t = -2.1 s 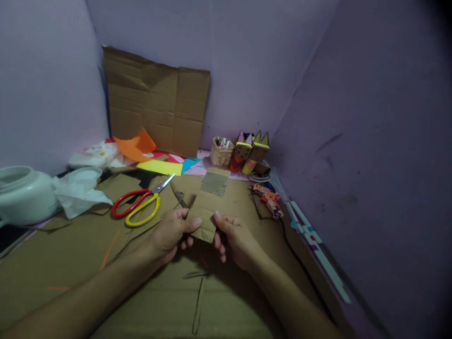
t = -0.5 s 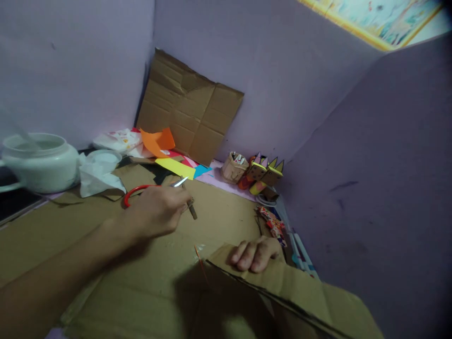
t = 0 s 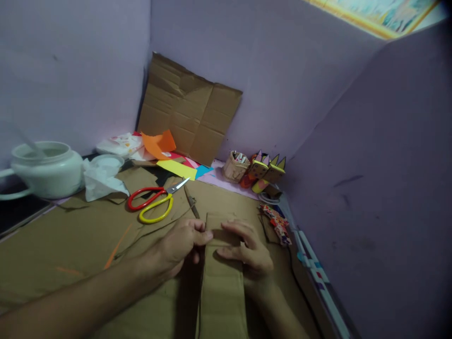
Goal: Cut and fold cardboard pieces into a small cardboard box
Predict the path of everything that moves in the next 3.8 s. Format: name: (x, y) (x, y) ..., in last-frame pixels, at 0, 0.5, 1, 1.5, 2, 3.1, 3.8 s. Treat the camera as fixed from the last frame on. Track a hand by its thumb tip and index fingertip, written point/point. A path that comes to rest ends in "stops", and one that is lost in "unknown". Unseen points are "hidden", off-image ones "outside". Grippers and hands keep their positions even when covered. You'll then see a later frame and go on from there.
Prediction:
taped cardboard strip marked 1: (223, 278) (225, 278) (230, 275) (229, 279) (222, 286) (229, 246) (238, 246)
left hand: (220, 237)/(209, 242) (228, 247)/(219, 256) (232, 247)/(222, 256) (230, 252)/(216, 262) (234, 248)/(221, 258) (234, 252)/(232, 240) (228, 269)/(229, 263)
right hand: (221, 260)/(219, 253) (234, 235)/(226, 233) (239, 233)/(229, 234) (236, 241)/(223, 246) (234, 230)/(226, 230) (240, 226)/(226, 224) (245, 226)/(246, 215)

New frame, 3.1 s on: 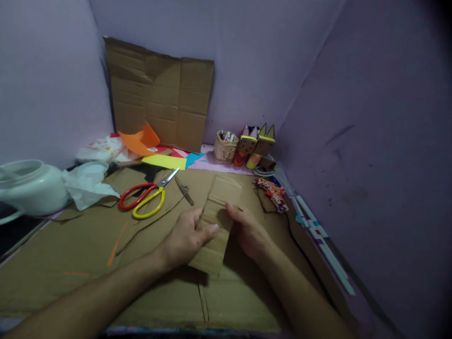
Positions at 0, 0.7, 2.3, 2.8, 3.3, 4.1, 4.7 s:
scissors with red and yellow handles: (155, 188) hidden hidden hidden (158, 234) (172, 231) (175, 226)
taped cardboard strip marked 1: (218, 224) (228, 222) (233, 210) (236, 215) (263, 282) (267, 282) (272, 277)
left hand: (222, 229)/(222, 218) (221, 245)/(223, 239) unknown
right hand: (224, 204)/(213, 205) (230, 203)/(233, 192) (252, 194)/(250, 188) (254, 195)/(247, 182) (233, 258)/(207, 256) (228, 254)/(207, 257) (231, 252)/(214, 255)

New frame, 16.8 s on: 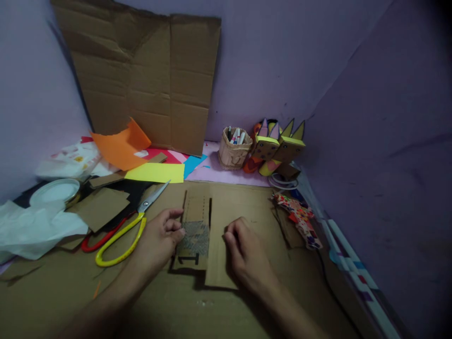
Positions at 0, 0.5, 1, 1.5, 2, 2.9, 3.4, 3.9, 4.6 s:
taped cardboard strip marked 1: (194, 233) (187, 227) stops
cardboard strip with taped end: (223, 243) (231, 252) (215, 242) (242, 288) (240, 262) (233, 279) (233, 274) (231, 257) (231, 250)
left hand: (189, 230)/(184, 214) (185, 226)/(181, 214) (214, 250)/(213, 257) (201, 248)/(226, 232) (229, 297)/(244, 275) (221, 327)/(233, 323) (216, 298)/(225, 299) (221, 267)/(213, 280) unknown
right hand: (228, 233)/(228, 241) (233, 239)/(235, 253) (273, 222)/(270, 243) (249, 251)/(239, 249) (239, 259)/(231, 250) (256, 323)/(238, 298) (258, 304)/(240, 290) (246, 270)/(249, 290) (242, 264)/(248, 285)

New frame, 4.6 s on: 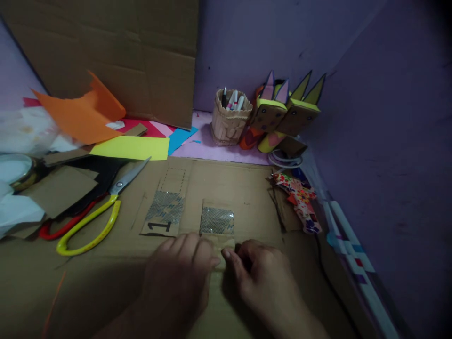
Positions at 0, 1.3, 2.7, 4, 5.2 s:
cardboard strip with taped end: (218, 235) (215, 294) (209, 302) (203, 293) (199, 311)
right hand: (229, 250)/(235, 270) (261, 309)/(241, 290) outside/(219, 322) (230, 326)/(206, 300) (226, 338)/(207, 315)

